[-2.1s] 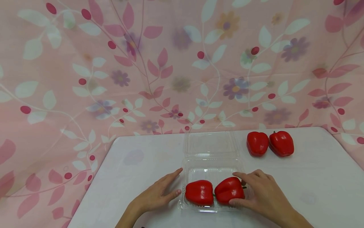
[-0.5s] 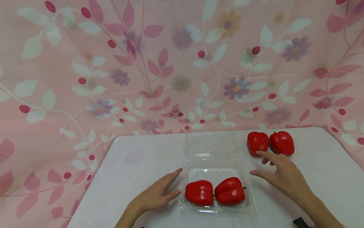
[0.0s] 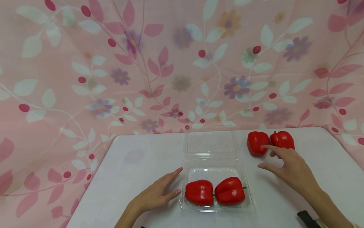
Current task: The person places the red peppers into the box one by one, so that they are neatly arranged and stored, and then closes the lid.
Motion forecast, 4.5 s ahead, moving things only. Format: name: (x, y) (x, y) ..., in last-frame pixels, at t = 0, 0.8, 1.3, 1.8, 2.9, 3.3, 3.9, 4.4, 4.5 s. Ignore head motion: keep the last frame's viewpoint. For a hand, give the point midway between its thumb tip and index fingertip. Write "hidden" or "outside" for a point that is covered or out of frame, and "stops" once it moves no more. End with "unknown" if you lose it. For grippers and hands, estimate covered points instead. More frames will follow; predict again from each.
right hand: (263, 162) (274, 152) (280, 146) (282, 142) (280, 142) (281, 143) (284, 144) (287, 147) (288, 147)

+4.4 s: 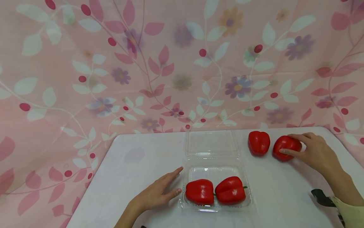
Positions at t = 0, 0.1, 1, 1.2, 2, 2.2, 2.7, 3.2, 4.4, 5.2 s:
red bell pepper: (287, 148) (287, 149) (289, 150) (289, 150) (289, 150) (289, 151) (291, 152) (291, 149) (270, 144) (255, 145)
right hand: (288, 147) (289, 147) (292, 148) (292, 149) (293, 151) (293, 152) (295, 153) (295, 151) (275, 145) (260, 147)

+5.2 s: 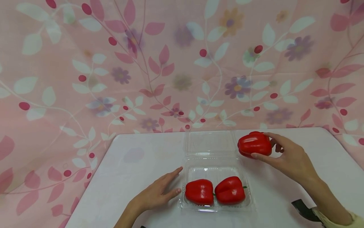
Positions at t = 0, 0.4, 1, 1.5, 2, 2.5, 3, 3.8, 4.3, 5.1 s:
red bell pepper: (255, 145) (247, 147) (236, 151) (228, 154) (220, 158) (216, 159) (212, 162) (206, 166) (203, 167) (201, 169)
right hand: (260, 147) (251, 149) (240, 151) (231, 156) (223, 159) (219, 161) (214, 164) (207, 168) (203, 169) (204, 171)

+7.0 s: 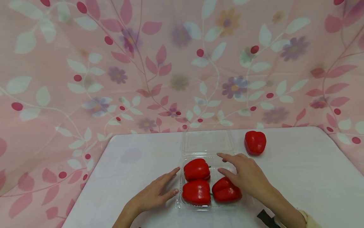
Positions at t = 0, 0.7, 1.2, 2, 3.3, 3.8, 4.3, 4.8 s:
right hand: (218, 165) (231, 160) (238, 155) (249, 148) (255, 145) (257, 146) (259, 147) (261, 146)

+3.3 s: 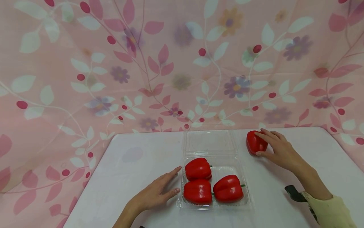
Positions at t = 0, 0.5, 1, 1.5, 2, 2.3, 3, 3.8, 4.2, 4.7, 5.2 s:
red bell pepper: (257, 143) (257, 143) (257, 144) (258, 143) (259, 143) (260, 144) (258, 149) (259, 147) (257, 145) (251, 146) (243, 149)
right hand: (257, 145) (259, 146) (261, 147) (263, 146) (263, 145) (263, 146) (261, 152) (262, 149) (261, 148) (255, 148) (246, 151)

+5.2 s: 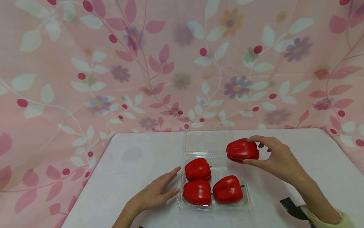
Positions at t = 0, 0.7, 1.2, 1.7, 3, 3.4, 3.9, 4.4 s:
red bell pepper: (243, 151) (231, 157) (227, 161) (225, 164) stops
right hand: (246, 152) (234, 159) (230, 164) (227, 167) stops

